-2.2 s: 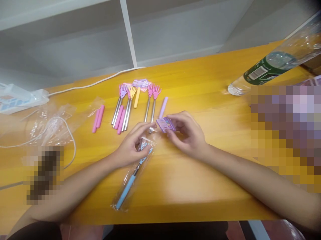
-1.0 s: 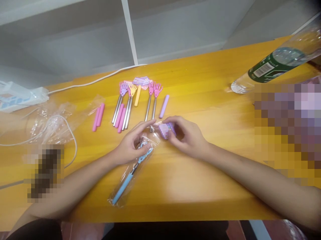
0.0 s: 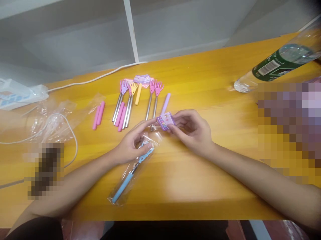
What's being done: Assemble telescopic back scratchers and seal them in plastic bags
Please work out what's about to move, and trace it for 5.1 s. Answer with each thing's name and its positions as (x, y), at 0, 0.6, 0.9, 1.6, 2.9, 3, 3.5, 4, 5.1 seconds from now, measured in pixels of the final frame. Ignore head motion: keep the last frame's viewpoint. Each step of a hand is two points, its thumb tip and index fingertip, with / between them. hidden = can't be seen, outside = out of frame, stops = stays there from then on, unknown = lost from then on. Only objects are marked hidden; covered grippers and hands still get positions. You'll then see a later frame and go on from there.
purple label card: (166, 121) (165, 121) (164, 121) (161, 127) (159, 130) (158, 131) (154, 129) (157, 132) (160, 130)
blue back scratcher in clear bag: (131, 172) (136, 169) (137, 168) (136, 171) (138, 171) (138, 171) (137, 169) (138, 172) (153, 175)
left hand: (154, 146)/(157, 120) (149, 145)/(160, 120) (146, 140)/(157, 119) (142, 137)/(158, 122) (143, 138)/(159, 120) (143, 139)/(159, 120) (140, 141)/(157, 115) (147, 151)/(160, 118) (158, 156)/(166, 137)
right hand: (170, 127)/(174, 120) (173, 124)/(174, 127) (172, 123)/(171, 121) (169, 126)/(167, 126) (168, 129)/(165, 128) (167, 130)/(163, 129) (167, 132)/(158, 125) (168, 129)/(168, 121) (175, 126)/(164, 131)

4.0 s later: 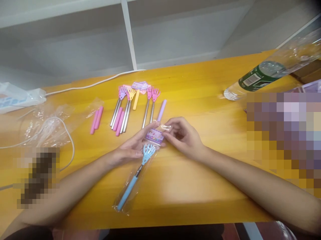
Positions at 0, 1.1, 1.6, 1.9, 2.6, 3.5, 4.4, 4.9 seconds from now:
purple label card: (154, 137) (157, 135) (152, 150) (154, 149) (155, 149) (157, 149) (236, 90) hidden
blue back scratcher in clear bag: (136, 176) (150, 179) (147, 193) (147, 194) (149, 194) (161, 194) (229, 140) (286, 143)
left hand: (145, 155)/(157, 123) (155, 160)/(163, 141) (152, 142)/(160, 153) (158, 149)/(162, 156) (157, 150)/(162, 154) (155, 152)/(163, 150) (144, 138)/(151, 139) (146, 144)/(154, 144)
right hand: (164, 134)/(165, 126) (171, 131)/(161, 136) (163, 150)/(157, 150) (153, 153)/(158, 150) (157, 150)/(166, 157) (158, 151)/(164, 157) (216, 149)/(226, 152) unknown

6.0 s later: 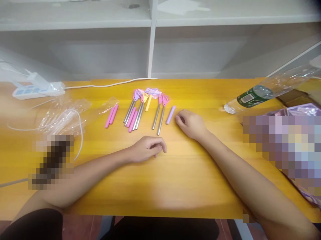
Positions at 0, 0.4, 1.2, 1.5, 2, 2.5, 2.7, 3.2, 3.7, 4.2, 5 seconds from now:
pink telescopic back scratcher: (162, 114) (162, 114) (163, 120) (164, 120) (166, 132) (167, 126) (167, 125) (176, 113) (193, 109) (191, 111) (194, 112)
pink handle sleeve: (133, 122) (133, 122) (133, 122) (133, 122) (133, 122) (135, 115) (135, 116) (146, 127) (154, 132) (155, 132) (153, 130)
left hand: (163, 149)/(164, 153) (145, 126)/(150, 125) (153, 142)/(155, 150) (155, 147)/(155, 154) (153, 139)/(155, 145) (135, 117)/(133, 117) (136, 118)/(133, 120) (143, 130)/(141, 134) (152, 134)/(154, 133) stops
right hand: (176, 117)/(180, 122) (178, 114)/(178, 117) (162, 135)/(161, 131) (159, 138)/(165, 136) (166, 134)/(173, 138) (169, 134)/(174, 134) (168, 133)/(173, 134) (173, 118)/(173, 122) (188, 107)/(186, 113) (190, 107)/(183, 114) (189, 110)/(181, 116)

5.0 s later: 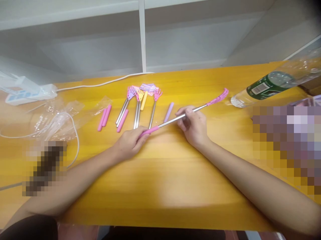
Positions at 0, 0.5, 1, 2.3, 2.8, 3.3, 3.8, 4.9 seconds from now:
pink telescopic back scratcher: (193, 111) (193, 111) (186, 117) (178, 117) (177, 122) (172, 126) (169, 129) (163, 133)
right hand: (187, 108)/(178, 115) (185, 110)/(176, 118) (177, 118)/(168, 126) unknown

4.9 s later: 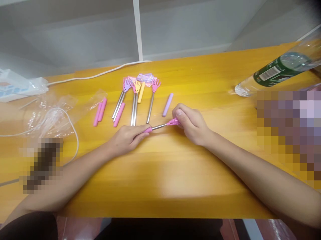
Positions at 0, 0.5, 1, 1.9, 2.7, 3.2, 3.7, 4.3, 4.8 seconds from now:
pink telescopic back scratcher: (161, 126) (161, 128) (155, 135) (180, 111) (218, 122) (256, 116) (238, 108) (195, 109) (195, 110)
pink handle sleeve: (147, 131) (146, 132) hidden hidden hidden hidden (123, 125) (111, 123) (110, 123)
left hand: (147, 135)/(153, 129) (149, 135)/(152, 133) (151, 140)/(149, 142) (151, 133)/(140, 139) (152, 140)/(141, 144) (149, 139)/(135, 141) (127, 127)/(121, 132) (116, 125)/(113, 124) (116, 125)/(115, 124)
right hand: (177, 111)/(172, 120) (174, 113)/(174, 122) (161, 124)/(167, 131) (204, 84)/(219, 99) (317, 72)/(291, 110) unknown

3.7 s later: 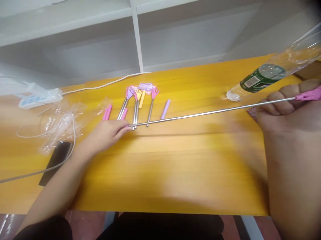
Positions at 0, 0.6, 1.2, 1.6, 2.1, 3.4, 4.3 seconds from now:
pink telescopic back scratcher: (221, 111) (189, 112) (188, 113) (159, 126) (159, 132) (151, 146) (150, 146)
pink handle sleeve: (126, 127) (115, 126) (115, 126) (123, 131) (130, 136) hidden hidden
left hand: (130, 129)/(125, 134) (120, 128)/(118, 127) (120, 127)/(120, 126) (125, 131)/(124, 131) (131, 137)/(131, 136) (141, 148)/(142, 144) (142, 147)/(140, 146)

